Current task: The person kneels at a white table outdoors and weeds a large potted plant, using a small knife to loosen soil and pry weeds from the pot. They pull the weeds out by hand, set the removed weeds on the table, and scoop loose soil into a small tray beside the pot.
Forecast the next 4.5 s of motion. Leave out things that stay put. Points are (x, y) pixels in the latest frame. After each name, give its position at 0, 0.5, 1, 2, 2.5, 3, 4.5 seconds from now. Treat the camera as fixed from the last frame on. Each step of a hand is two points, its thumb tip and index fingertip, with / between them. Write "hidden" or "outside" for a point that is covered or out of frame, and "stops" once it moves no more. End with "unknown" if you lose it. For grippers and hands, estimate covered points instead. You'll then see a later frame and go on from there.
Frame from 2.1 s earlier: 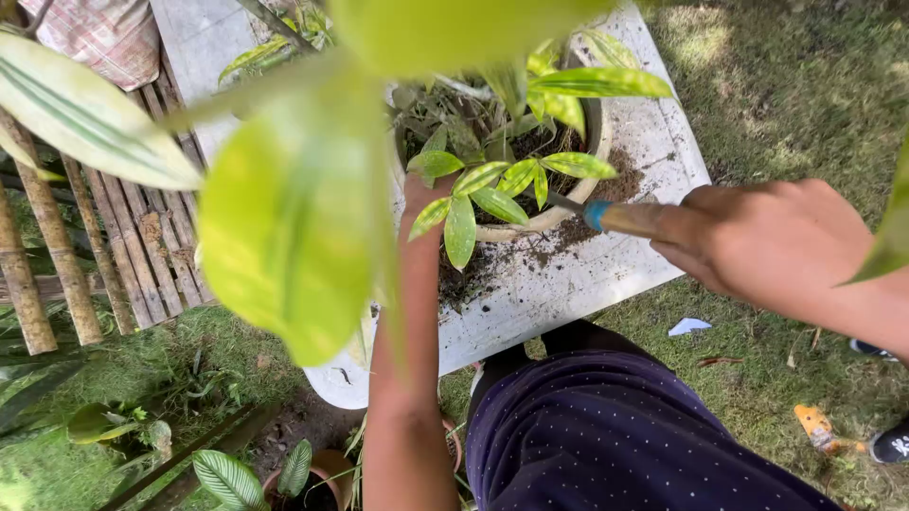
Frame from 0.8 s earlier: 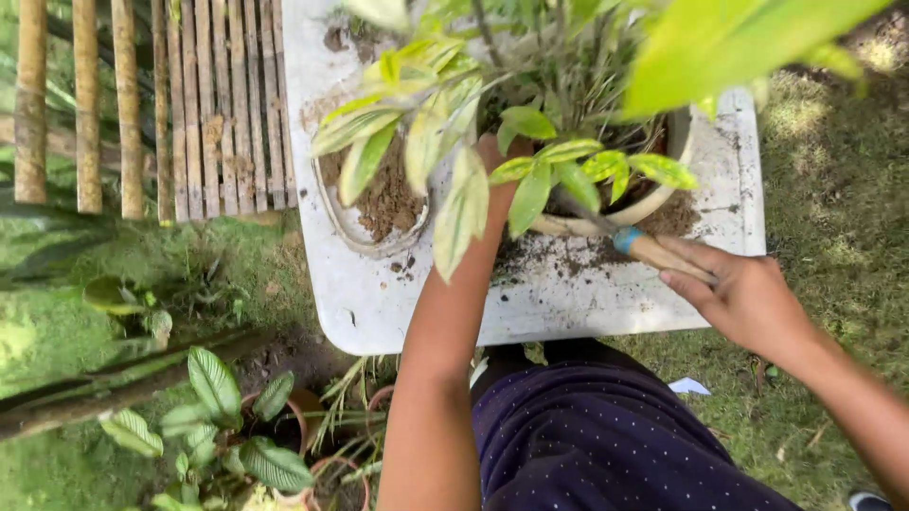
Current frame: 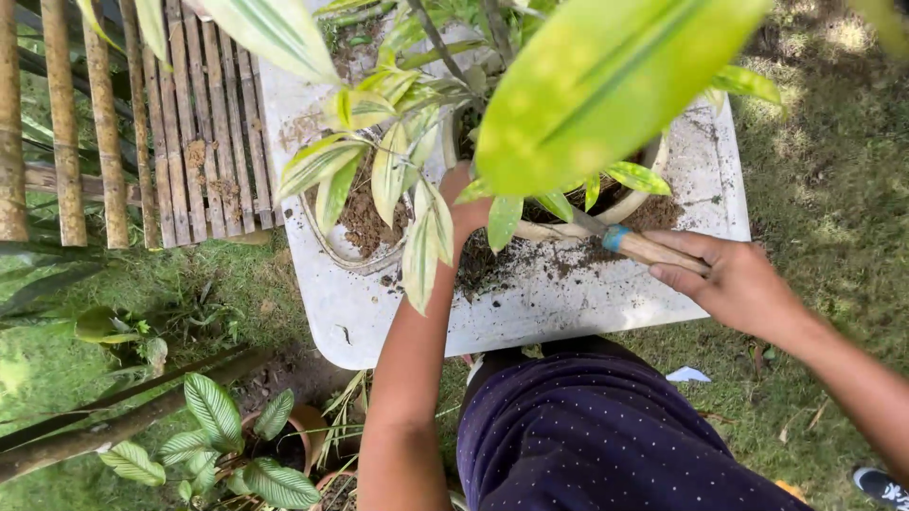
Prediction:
knife with wooden handle and blue collar: (622, 241) (610, 236) (643, 240) (618, 242) (610, 240) (609, 234) (605, 234)
left hand: (503, 183)/(492, 169) (488, 151)/(480, 141) (491, 153)/(487, 144) (485, 164)/(480, 150) (487, 172)/(488, 152) (481, 153)/(483, 154) (470, 270)/(466, 265)
right hand: (655, 273)/(650, 232) (670, 260)/(625, 229) (684, 276)/(680, 242) (651, 287)/(648, 244) (639, 284)/(636, 237) (634, 278)/(633, 233) (638, 272)/(633, 231)

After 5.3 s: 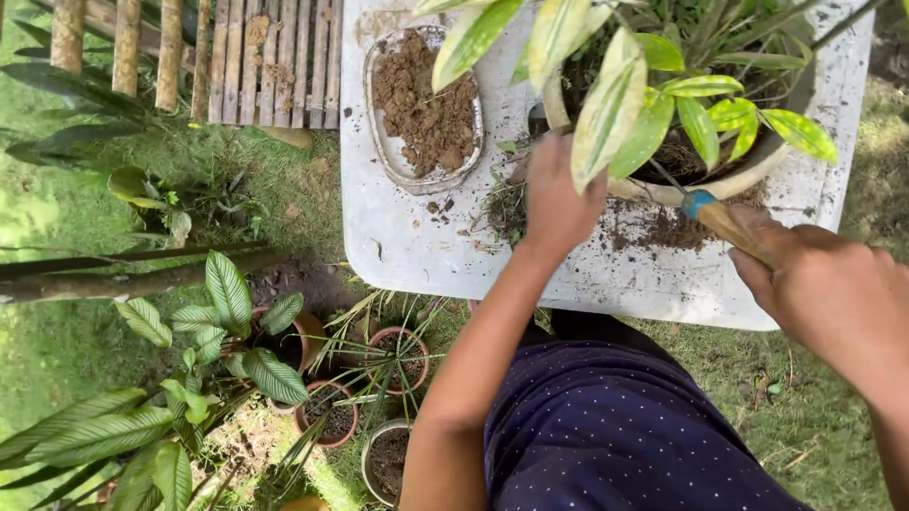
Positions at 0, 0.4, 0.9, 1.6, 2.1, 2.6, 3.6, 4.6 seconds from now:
knife with wooden handle and blue collar: (702, 207) (717, 204) (857, 237) (830, 218) (749, 225) (765, 220) (801, 242) (810, 182)
left hand: (598, 173)/(586, 138) (680, 144)/(669, 101) (643, 137)/(635, 108) (644, 134)/(646, 110) (634, 137)/(635, 117) (636, 142)/(636, 124) (689, 166)/(681, 157) (613, 176)/(608, 151)
right hand: (741, 262)/(744, 212) (752, 253)/(755, 206) (818, 249)/(795, 209) (850, 254)/(839, 214) (789, 279)/(779, 232) (814, 250)/(793, 208) (843, 300)/(845, 255) (868, 229)/(857, 189)

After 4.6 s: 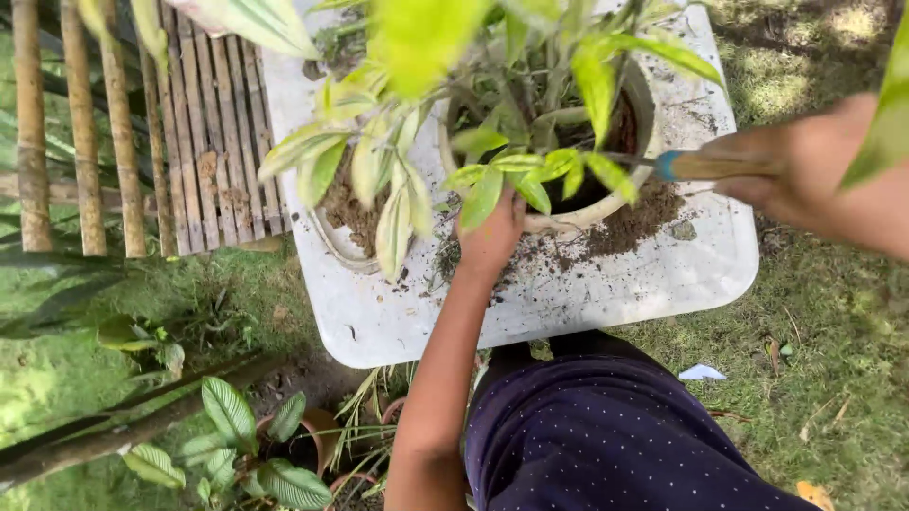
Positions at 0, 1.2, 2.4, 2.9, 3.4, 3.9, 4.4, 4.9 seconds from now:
knife with wooden handle and blue collar: (672, 166) (678, 187) (623, 223) (650, 218) (625, 238) (662, 207) (710, 200) (650, 208)
left hand: (523, 202)/(512, 182) (487, 215)/(477, 193) (497, 159)/(492, 149) (481, 151)/(480, 138) (507, 162)/(501, 153) (528, 180)/(527, 173) (548, 172)/(542, 179) (525, 207)/(531, 192)
right hand: (728, 193)/(710, 161) (725, 212)/(686, 174) (652, 263)/(624, 221) (686, 249)/(650, 209) (673, 263)/(640, 234) (708, 217)/(699, 201) (829, 226)/(765, 185) (885, 281)/(852, 253)

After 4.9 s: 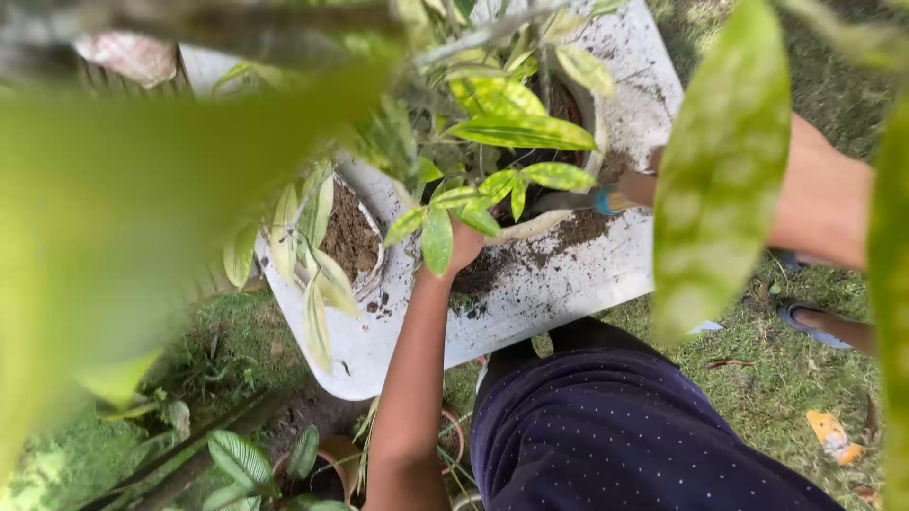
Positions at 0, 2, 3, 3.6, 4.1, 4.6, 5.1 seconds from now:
knife with wooden handle and blue collar: (606, 200) (673, 117) hidden (656, 169) (608, 185) (556, 202) (569, 217)
left hand: (484, 223)/(487, 208) (560, 186)/(550, 167) (550, 187)/(540, 177) (509, 216)/(508, 192) (467, 197)/(463, 173) (511, 212)/(510, 183) (475, 196)/(476, 185)
right hand: (844, 235)/(807, 214) (762, 212)/(746, 174) unknown

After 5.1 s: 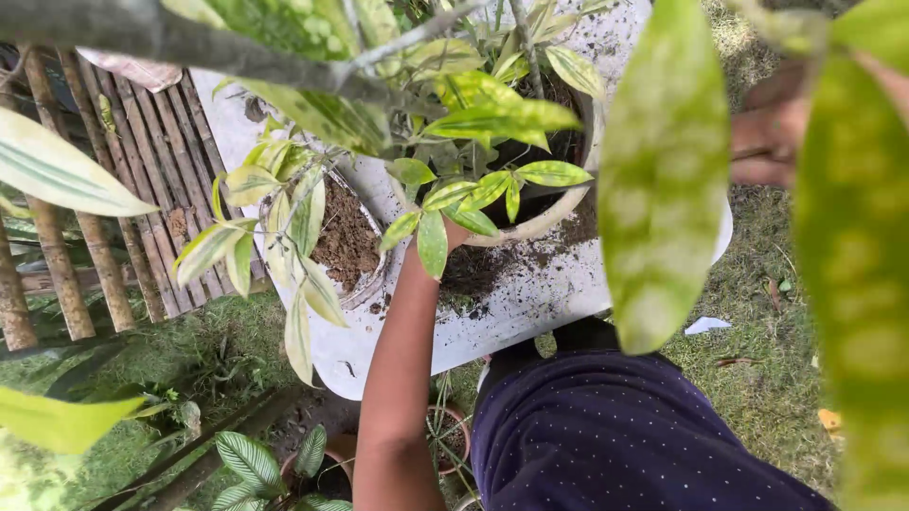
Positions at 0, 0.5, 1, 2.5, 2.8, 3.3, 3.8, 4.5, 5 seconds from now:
knife with wooden handle and blue collar: (564, 233) (576, 246) (601, 225) (550, 255) (578, 248) (538, 244) (588, 241) (565, 228) (527, 234)
left hand: (472, 209)/(473, 197) (453, 192)/(450, 181) (472, 203)/(468, 188) (442, 177)/(421, 164) (439, 189)/(425, 166) (446, 192)/(427, 177) (451, 173)/(444, 179) (430, 191)/(421, 182) (433, 183)/(433, 183)
right hand: (782, 80)/(732, 114) (637, 294)/(616, 263) (692, 243)/(672, 218) (570, 276)/(548, 248) (618, 281)/(603, 246) (577, 276)/(557, 242) (639, 274)/(628, 242) (630, 259)/(614, 230) (563, 262)/(544, 235)

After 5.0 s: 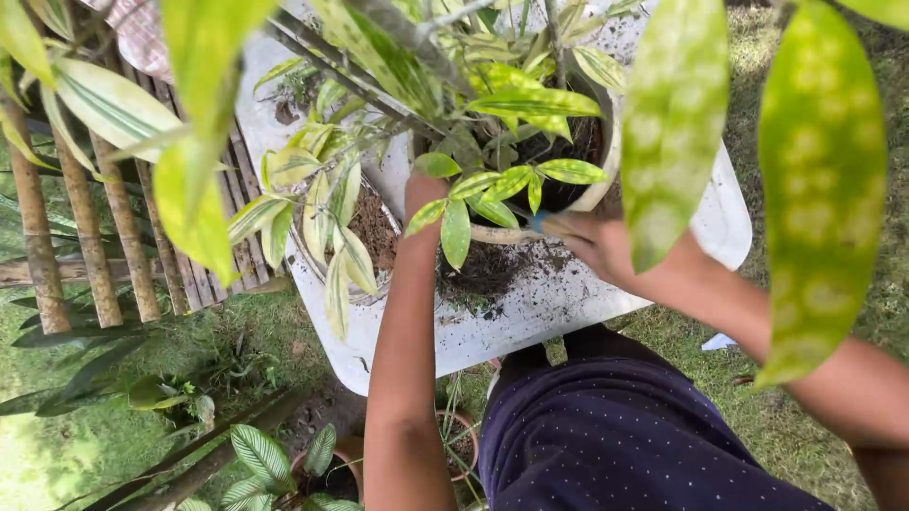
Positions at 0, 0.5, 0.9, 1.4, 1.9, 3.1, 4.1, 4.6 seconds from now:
knife with wooden handle and blue collar: (540, 221) (596, 211) (594, 216) (600, 209) (607, 201) hidden (531, 195) (558, 203)
left hand: (448, 173)/(448, 172) (449, 179)/(444, 178) (464, 183)/(459, 172) (457, 179)/(452, 170) (445, 199)/(439, 193) (457, 235)/(455, 232) (478, 238)/(480, 227) (469, 282)/(448, 254)
right hand: (575, 250)/(557, 223) (667, 230)/(649, 202) (621, 222)/(595, 206) (691, 198)/(684, 172) (656, 197)/(642, 178) (577, 239)/(578, 232) (562, 223)/(547, 202) (615, 221)/(636, 215)

